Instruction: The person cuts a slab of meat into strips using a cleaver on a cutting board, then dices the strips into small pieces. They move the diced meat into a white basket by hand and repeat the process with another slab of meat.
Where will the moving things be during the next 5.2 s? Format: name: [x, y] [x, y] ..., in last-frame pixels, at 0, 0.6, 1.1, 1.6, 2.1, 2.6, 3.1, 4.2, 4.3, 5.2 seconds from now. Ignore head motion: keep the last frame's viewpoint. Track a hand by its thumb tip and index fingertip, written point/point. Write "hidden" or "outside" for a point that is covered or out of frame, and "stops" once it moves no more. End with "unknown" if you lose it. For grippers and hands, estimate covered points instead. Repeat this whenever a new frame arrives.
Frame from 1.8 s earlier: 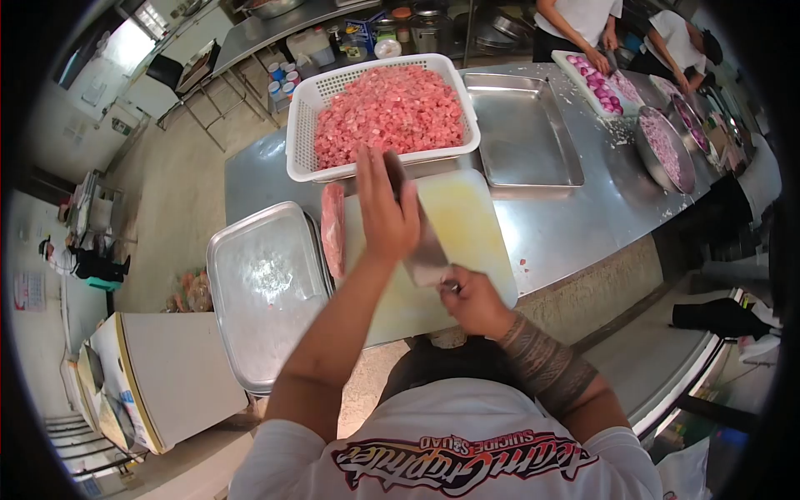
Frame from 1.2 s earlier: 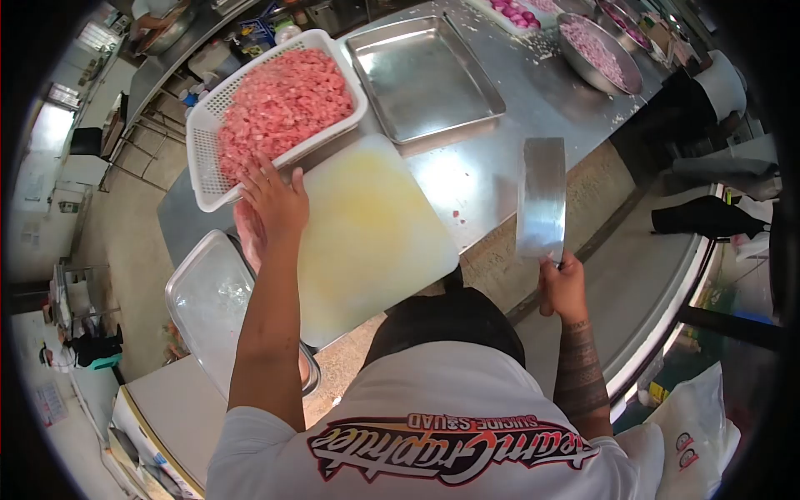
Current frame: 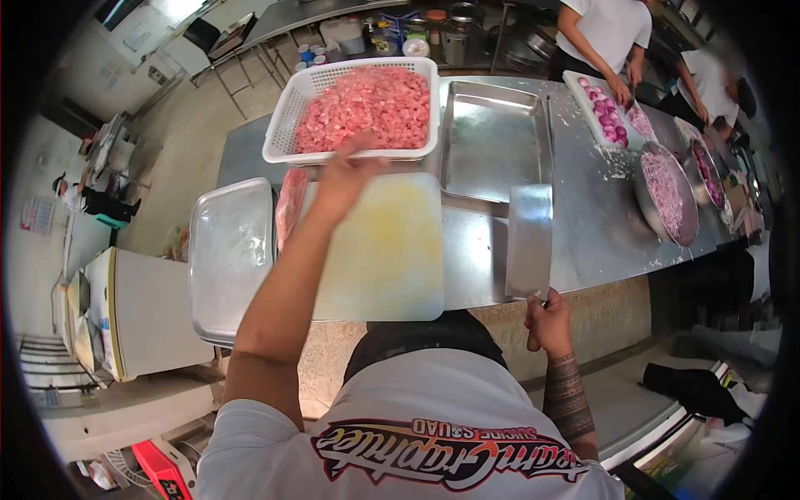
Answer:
steel cleaver: [530, 241] [414, 248] [383, 243] [370, 243] [375, 246] [345, 226] [329, 210] [363, 232] [364, 243] [359, 221]
slab of raw meat: [290, 204] [292, 198] [336, 240] [361, 255] [363, 256] [362, 257] [356, 244] [363, 247] [365, 248] [356, 247]
left hand: [385, 161]/[369, 138] [294, 227]/[282, 218] [352, 276]/[335, 266] [348, 258]/[330, 243] [356, 245]/[340, 224] [356, 247]/[338, 226] [354, 247]/[338, 224] [350, 247]/[337, 229] [349, 246]/[338, 229] [313, 248]/[306, 238]
right hand: [530, 298]/[530, 297] [450, 299]/[458, 297] [414, 294]/[423, 290] [418, 299]/[418, 287] [431, 312]/[429, 292] [402, 289]/[400, 275] [372, 262]/[371, 250] [416, 301]/[415, 287] [421, 314]/[420, 298] [404, 298]/[404, 276]

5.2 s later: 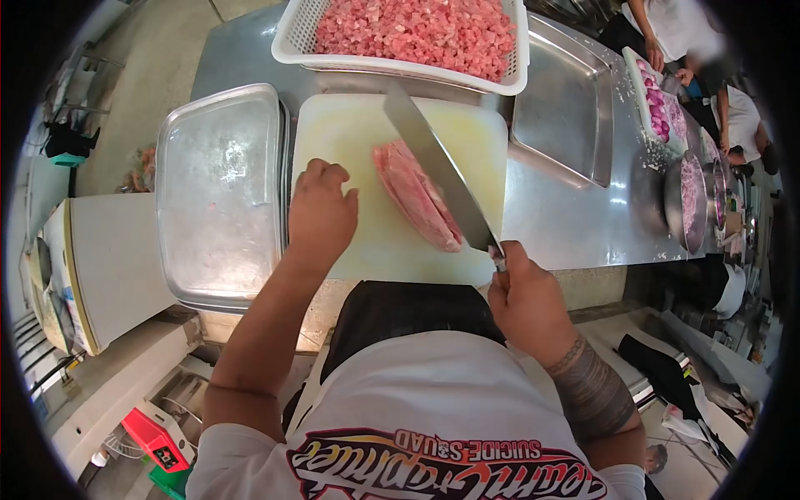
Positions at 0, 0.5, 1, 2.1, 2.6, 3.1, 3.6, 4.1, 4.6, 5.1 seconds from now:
steel cleaver: [440, 169] [454, 169] [453, 183] [431, 187] [418, 190] [373, 145] [398, 176] [439, 192] [480, 193] [429, 215]
slab of raw meat: [416, 196] [428, 195] [424, 199] [419, 196] [425, 194] [420, 180] [425, 187] stops
thin strip of raw meat: hidden hidden hidden hidden hidden hidden hidden [418, 198] [379, 233] [348, 220]
left hand: [351, 190]/[343, 176] [427, 204]/[429, 183] [408, 199]/[397, 167] [405, 201]/[374, 162] [403, 194]/[390, 170] [402, 195]/[388, 172] [400, 198]/[386, 177] [405, 190]/[381, 174] [354, 201]/[328, 183] [402, 202]/[387, 183]
right hand: [497, 283]/[500, 256] [498, 260]/[501, 240] [506, 283]/[508, 264] [489, 281]/[490, 263] [486, 291]/[485, 271] [427, 220]/[428, 212] [455, 262]/[454, 251] [494, 262]/[497, 252] [511, 286]/[517, 273] [483, 303]/[489, 289]

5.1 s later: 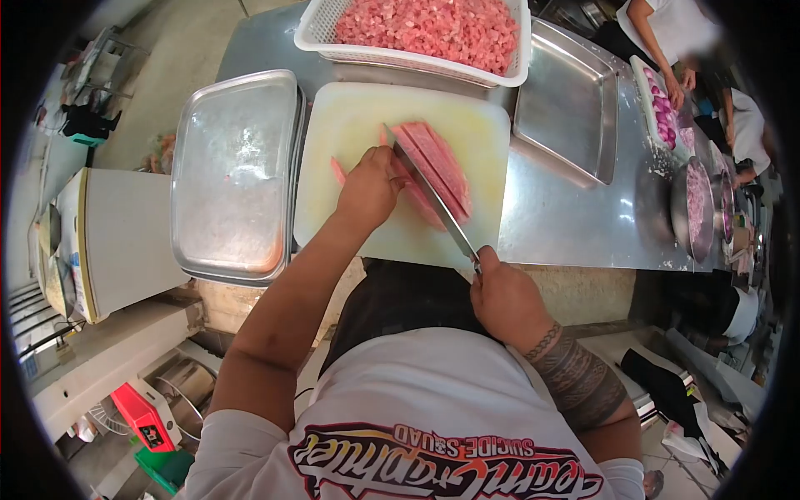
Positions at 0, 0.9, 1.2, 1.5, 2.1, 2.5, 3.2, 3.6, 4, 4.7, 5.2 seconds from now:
steel cleaver: [428, 190] [426, 196] [462, 157] [515, 169] [510, 188] [513, 193] [477, 177] [459, 162] [465, 189] [424, 132] [430, 162]
slab of raw meat: [428, 175] [428, 172] [429, 175] [428, 173] [428, 173] [435, 181] [393, 178] [383, 184] [376, 181] stops
thin strip of raw meat: [339, 171] [339, 171] [339, 171] [339, 171] [382, 192] hidden hidden hidden hidden hidden hidden
left hand: [404, 181]/[392, 162] [409, 186]/[391, 165] [429, 172]/[418, 135] [450, 173]/[444, 138] [367, 188]/[372, 178] [429, 192]/[470, 168] [414, 206]/[384, 151] [434, 192]/[416, 148] [421, 166]/[421, 154] [424, 168]/[418, 155] [420, 175]/[413, 157]
right hand: [478, 280]/[484, 266] [470, 276]/[474, 263] [495, 255]/[501, 242] [521, 258]/[526, 247] [508, 267]/[517, 258] [496, 273]/[509, 267] [482, 267]/[494, 246] [478, 240]/[487, 226] [494, 273]/[502, 261] [453, 201]/[462, 195] [458, 238]/[468, 232]

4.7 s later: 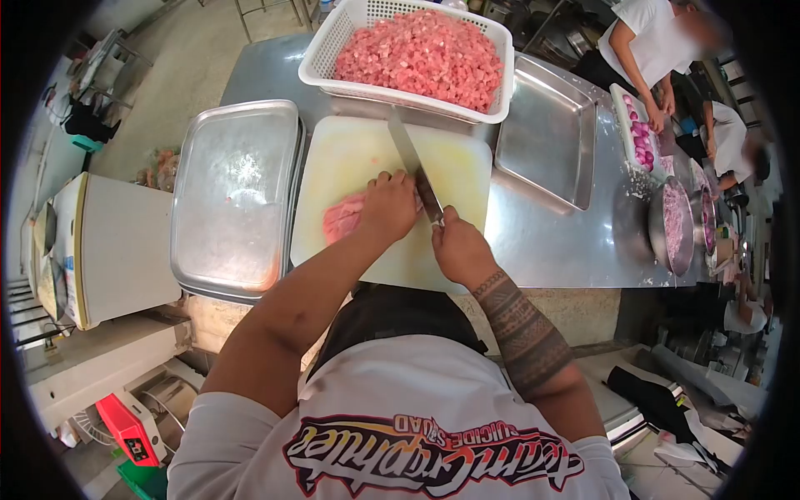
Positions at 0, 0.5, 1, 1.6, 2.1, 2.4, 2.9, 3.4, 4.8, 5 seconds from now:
steel cleaver: [414, 166] [418, 194] [405, 176] [423, 213] [416, 208] [392, 166] [410, 211] [405, 209] [408, 195] [371, 159]
slab of raw meat: [369, 211] [366, 213] [363, 214] [364, 216] [363, 215] [364, 215] [364, 216] [365, 217] [367, 195] [361, 197]
left hand: [413, 199]/[408, 187] [408, 205]/[402, 188] [404, 203]/[398, 191] [394, 202]/[391, 189] [394, 202]/[388, 190] [392, 203]/[387, 187] [382, 204]/[381, 189] [382, 204]/[376, 191] [371, 184]/[365, 172] [380, 188]/[365, 172]
right hand: [438, 230]/[446, 224] [443, 262]/[452, 257] [428, 243]/[436, 232] [451, 290]/[461, 275] [446, 279]/[454, 258] [417, 230]/[427, 215] [445, 286]/[452, 271] [441, 281]/[448, 260] [455, 265]/[463, 254] [411, 217]/[417, 206]

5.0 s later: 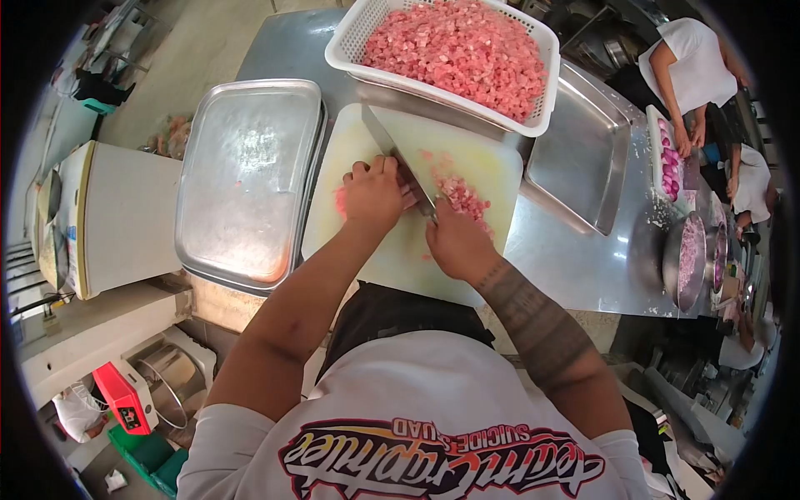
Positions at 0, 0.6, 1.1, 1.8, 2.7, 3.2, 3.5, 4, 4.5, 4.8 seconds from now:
steel cleaver: [398, 160] [436, 192] [390, 157] [425, 173] [408, 197] [418, 175] [405, 212] [394, 206] [417, 188] [387, 206]
left hand: [403, 188]/[388, 169] [387, 181]/[383, 167] [394, 183]/[385, 169] [381, 183]/[379, 167] [383, 187]/[377, 172] [376, 193]/[372, 172] [392, 206]/[372, 175] [387, 201]/[368, 175] [371, 201]/[358, 179] [378, 207]/[362, 180]
right hand: [434, 229]/[441, 216] [467, 272]/[478, 268] [428, 223]/[436, 212] [450, 243]/[460, 235] [447, 282]/[458, 270] [444, 244]/[453, 237] [443, 293]/[455, 285] [428, 276]/[438, 257] [441, 259]/[453, 250] [424, 280]/[433, 269]

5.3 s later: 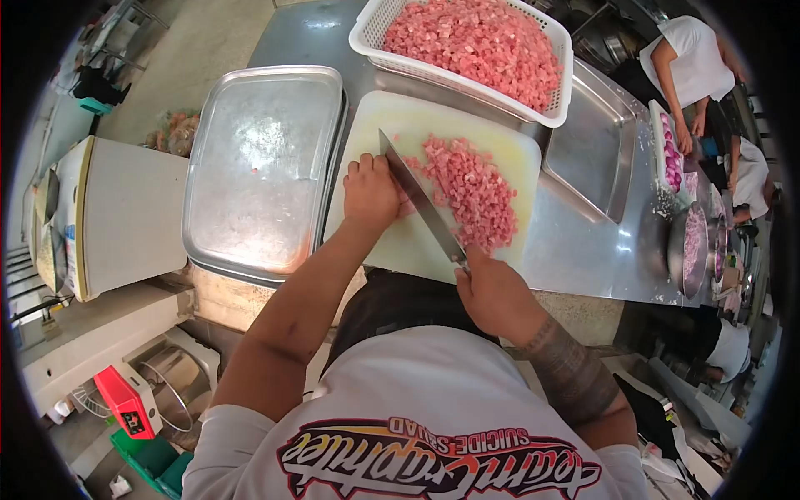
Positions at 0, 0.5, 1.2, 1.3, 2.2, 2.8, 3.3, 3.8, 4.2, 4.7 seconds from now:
steel cleaver: [419, 196] [434, 175] [396, 166] [406, 194] [383, 169] [379, 162] [369, 157] [371, 174] [382, 164] [446, 179]
slab of raw meat: [404, 199] [393, 197] [392, 198] [392, 198] [386, 205] [379, 208] [453, 199] [448, 200] [456, 202] [462, 216]
left hand: [399, 189]/[380, 165] [391, 195]/[382, 176] [389, 195]/[376, 176] [392, 195]/[376, 176] [382, 194]/[371, 179] [366, 192]/[368, 181] [366, 196]/[368, 187] [364, 192]/[367, 184] [358, 204]/[373, 197] [394, 229]/[425, 203]
right hand: [462, 276]/[469, 262] [462, 247]/[473, 238] [434, 237]/[441, 224] [447, 268]/[450, 253] [412, 235]/[423, 224] [403, 231]/[417, 217] [386, 226]/[404, 215] [386, 248]/[401, 241] [391, 234]/[405, 229] [492, 261]/[499, 256]

